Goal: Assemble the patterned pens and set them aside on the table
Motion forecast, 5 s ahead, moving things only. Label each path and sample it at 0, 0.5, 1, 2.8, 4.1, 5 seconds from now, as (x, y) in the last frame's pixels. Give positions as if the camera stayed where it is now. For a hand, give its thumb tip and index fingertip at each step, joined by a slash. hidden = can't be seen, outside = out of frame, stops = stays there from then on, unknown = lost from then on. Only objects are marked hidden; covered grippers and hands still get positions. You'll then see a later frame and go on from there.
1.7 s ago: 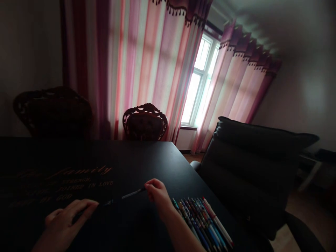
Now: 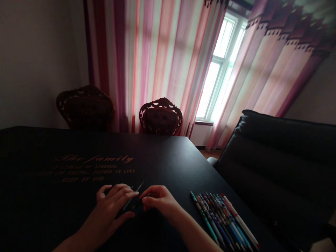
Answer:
black pen grip section: (142, 201) hidden hidden (140, 194) (142, 194) (158, 179)
left hand: (134, 211)/(137, 194) (133, 212)/(135, 200) (129, 206)/(132, 200) (130, 201)/(130, 193) (131, 203)/(132, 198) (125, 197)/(123, 198)
right hand: (142, 201)/(140, 199) (140, 194)/(143, 208) (159, 192)/(154, 190) (146, 191)/(146, 193) (147, 195)/(145, 191) (162, 177)/(161, 178)

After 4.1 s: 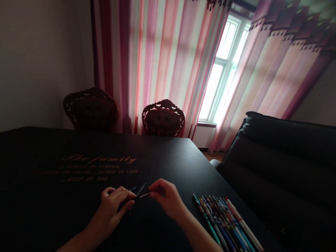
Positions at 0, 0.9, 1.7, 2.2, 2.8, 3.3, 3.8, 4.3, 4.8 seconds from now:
blue patterned pen barrel: (131, 190) (131, 190) (131, 190) (129, 189) (135, 197) (134, 194) (136, 196) (135, 194) (134, 188)
black pen grip section: (145, 195) (161, 181) (148, 194) (159, 183) (151, 192) (150, 189) (151, 192) (151, 190) (152, 187)
thin pen ink refill: (139, 193) (139, 192) (138, 197) (147, 184) hidden hidden hidden hidden hidden
left hand: (134, 203)/(135, 198) (128, 197)/(127, 198) (130, 199)/(128, 199) (123, 193)/(124, 191) (130, 200)/(130, 196) (129, 198)/(129, 194) (129, 199)/(130, 194) (130, 199)/(130, 194) (123, 183)/(131, 183)
right hand: (150, 196)/(147, 192) (164, 179)/(164, 179) (151, 193)/(150, 190) (161, 182)/(160, 182) (152, 191)/(154, 190) (153, 186)/(155, 196) (157, 183)/(158, 199) (154, 185)/(155, 194) (153, 189)/(154, 186)

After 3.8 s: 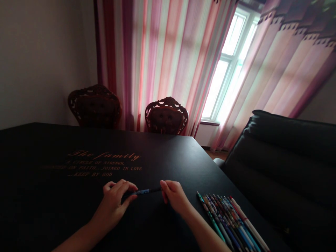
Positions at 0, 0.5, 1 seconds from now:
blue patterned pen barrel: (141, 192) (140, 190) (140, 185)
left hand: (135, 195)/(135, 190) (136, 195)/(135, 190) (129, 179)/(136, 180)
right hand: (162, 180)/(163, 195) (160, 181)/(160, 190) (159, 186)/(160, 183)

